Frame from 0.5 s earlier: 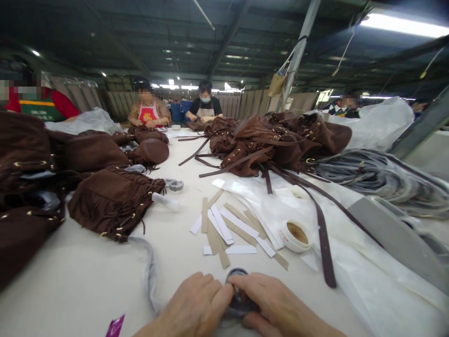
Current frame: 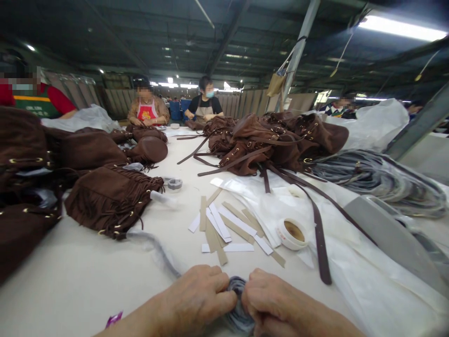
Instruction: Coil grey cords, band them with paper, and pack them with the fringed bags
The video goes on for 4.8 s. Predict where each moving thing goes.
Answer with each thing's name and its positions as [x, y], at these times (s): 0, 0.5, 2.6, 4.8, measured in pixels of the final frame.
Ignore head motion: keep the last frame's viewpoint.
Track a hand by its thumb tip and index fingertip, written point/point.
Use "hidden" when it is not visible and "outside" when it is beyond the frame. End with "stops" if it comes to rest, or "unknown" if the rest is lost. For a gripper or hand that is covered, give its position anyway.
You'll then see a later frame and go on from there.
grey plastic-wrapped cord: [238, 301] [237, 301] [200, 291] [200, 289]
brown fringed bag: [112, 199] [112, 199] [112, 199] [106, 228]
left hand: [225, 309]/[227, 309] [230, 323]/[229, 323] [157, 252]/[167, 253] [193, 305]/[192, 306]

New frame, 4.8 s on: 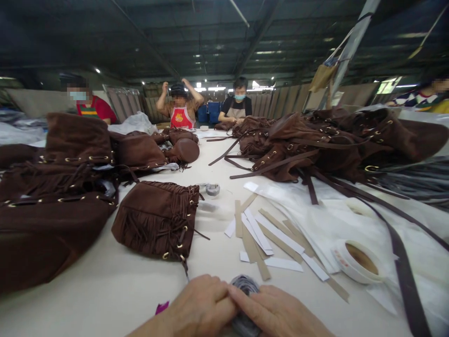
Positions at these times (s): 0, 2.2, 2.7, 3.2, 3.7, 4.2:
grey plastic-wrapped cord: [244, 300] [197, 228] [202, 229] [183, 223] [177, 222] [175, 228]
brown fringed bag: [156, 219] [142, 220] stops
tan and white paper strip: [239, 219] [239, 219] [239, 219] [239, 219] [237, 212] [196, 231]
right hand: [252, 315]/[231, 288] [195, 245]/[209, 211] [198, 243]/[209, 213] [235, 210]/[236, 209] [240, 213]/[237, 205] [202, 239]/[212, 249]

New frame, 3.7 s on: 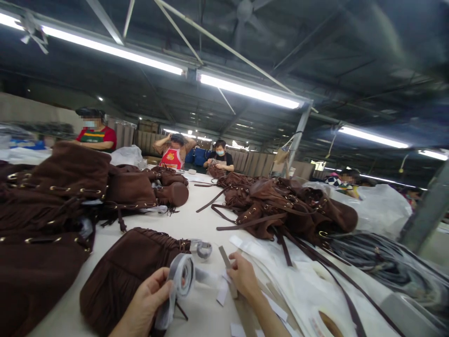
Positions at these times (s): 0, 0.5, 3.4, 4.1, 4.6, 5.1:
grey plastic-wrapped cord: [180, 279] [180, 286] [195, 296] [198, 321] [201, 318] [200, 311]
tan and white paper strip: [228, 271] [198, 293] hidden [194, 319] [202, 314] [203, 307]
left hand: [178, 280]/[177, 282] [181, 285]/[181, 288] [188, 322]/[192, 320] outside/[204, 336] outside [185, 335]/[193, 316]
right hand: [230, 273]/[227, 262] [206, 301]/[213, 315] unknown

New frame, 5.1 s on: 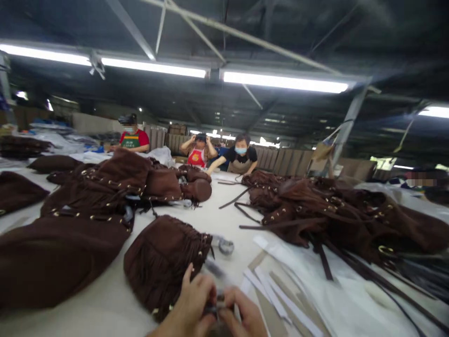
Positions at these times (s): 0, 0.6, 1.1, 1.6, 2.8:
grey plastic-wrapped cord: [217, 305] [213, 308] [216, 320] [215, 307] [214, 311]
tan and white paper strip: [220, 301] [218, 300] [220, 318] [218, 315] [215, 316]
left hand: [203, 325]/[211, 309] [210, 328]/[215, 321] [212, 335]/[217, 333] [215, 317]/[217, 323] [211, 328]/[214, 322]
right hand: [219, 311]/[220, 319] [219, 311]/[222, 307] [222, 322]/[223, 324] [223, 312]/[221, 328] [227, 326]/[225, 325]

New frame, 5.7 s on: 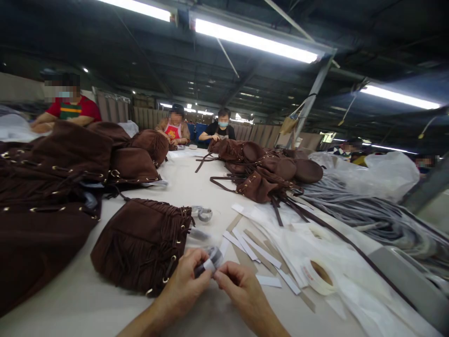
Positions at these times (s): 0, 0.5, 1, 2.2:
grey plastic-wrapped cord: [210, 262] hidden hidden [217, 270]

